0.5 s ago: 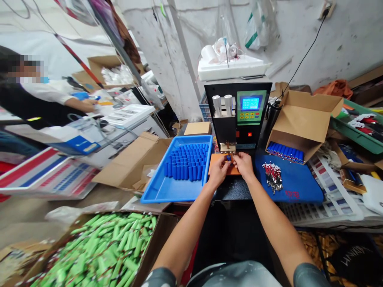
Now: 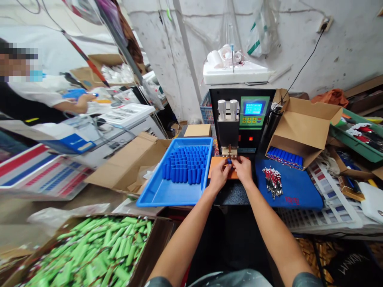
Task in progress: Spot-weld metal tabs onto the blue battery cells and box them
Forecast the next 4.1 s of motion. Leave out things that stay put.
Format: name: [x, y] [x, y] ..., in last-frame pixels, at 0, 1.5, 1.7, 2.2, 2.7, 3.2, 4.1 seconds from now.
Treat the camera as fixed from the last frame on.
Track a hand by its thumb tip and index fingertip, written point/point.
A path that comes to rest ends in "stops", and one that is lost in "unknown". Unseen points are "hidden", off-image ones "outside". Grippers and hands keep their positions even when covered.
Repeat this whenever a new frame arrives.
blue battery cell: [229, 162] [233, 166] [238, 166] [294, 162] hidden hidden hidden
left hand: [231, 166]/[231, 160] [236, 169]/[233, 168] [245, 171]/[239, 171] [268, 177]/[265, 171] [256, 196]/[257, 195] [243, 212]/[247, 209] [240, 199]/[240, 198]
right hand: [232, 158]/[233, 163] [239, 172]/[238, 168] [245, 177]/[243, 171] [293, 165]/[291, 167] unknown

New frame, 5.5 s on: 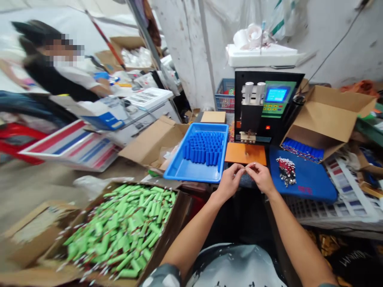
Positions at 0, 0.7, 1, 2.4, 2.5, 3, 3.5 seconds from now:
wire lead with metal tabs: [245, 167] [249, 173] [250, 173] [255, 148] [251, 147] [248, 146] hidden
left hand: [244, 170]/[245, 172] [219, 167]/[216, 165] [220, 164]/[216, 162] [247, 152]/[248, 148] stops
right hand: [245, 168]/[245, 170] [249, 171]/[249, 174] [249, 172]/[250, 175] [255, 147]/[255, 151] [253, 146]/[253, 149] [249, 144]/[248, 147] [248, 144]/[248, 147]

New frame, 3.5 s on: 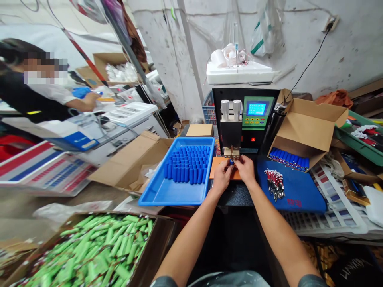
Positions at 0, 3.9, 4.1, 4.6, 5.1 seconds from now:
left hand: [232, 166]/[235, 161] [213, 171]/[219, 172] [219, 174]/[221, 173] [228, 171]/[228, 172] [232, 171]/[233, 171]
right hand: [234, 159]/[235, 162] [239, 157]/[234, 163] [244, 158]/[238, 166] [242, 159]/[238, 167] [233, 169]/[235, 170]

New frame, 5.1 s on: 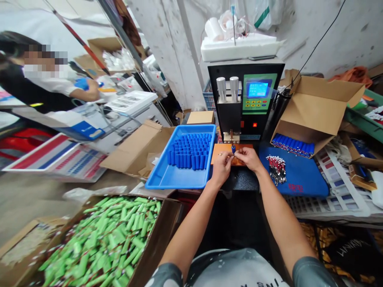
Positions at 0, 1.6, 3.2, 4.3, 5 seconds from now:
blue battery cell: [233, 150] [229, 150] [232, 149] [232, 149] [268, 154]
left hand: [232, 157]/[234, 157] [233, 154]/[235, 151] [233, 153]/[233, 149] [233, 153]/[234, 150] [270, 157]/[269, 150]
right hand: [234, 154]/[235, 155] [234, 147]/[237, 149] [233, 144]/[235, 148] [234, 144]/[235, 148] [310, 166]/[305, 169]

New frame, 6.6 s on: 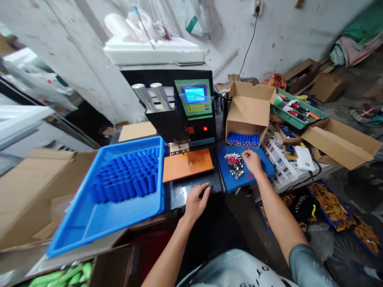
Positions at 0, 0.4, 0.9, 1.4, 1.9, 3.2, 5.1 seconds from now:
wire lead with metal tabs: hidden hidden hidden hidden [236, 146] [184, 181] [168, 191]
left hand: [210, 190]/[211, 186] [208, 189]/[210, 186] [208, 189]/[211, 186] [209, 189]/[211, 186] [209, 189]/[211, 186] [183, 182]/[186, 183] [168, 195]/[174, 192]
right hand: [243, 154]/[243, 156] [233, 156]/[234, 159] [235, 155]/[235, 160] [233, 154]/[236, 159] [235, 145]/[238, 149] [182, 183]/[186, 181] unknown

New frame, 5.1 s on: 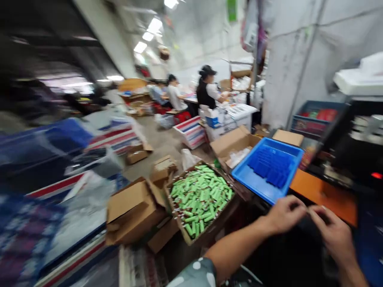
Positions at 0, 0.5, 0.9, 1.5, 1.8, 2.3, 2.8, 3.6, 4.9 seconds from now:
blue battery cell: hidden hidden hidden [301, 184] [321, 185] [330, 192] stops
wire lead with metal tabs: [308, 209] [344, 227] [342, 228] [352, 225] [353, 213] [344, 199] [340, 193] hidden hidden
left hand: [308, 212]/[310, 213] [270, 180]/[271, 172] [272, 185]/[271, 179] [298, 181]/[297, 178] [325, 191]/[325, 188] [335, 198]/[332, 195] stops

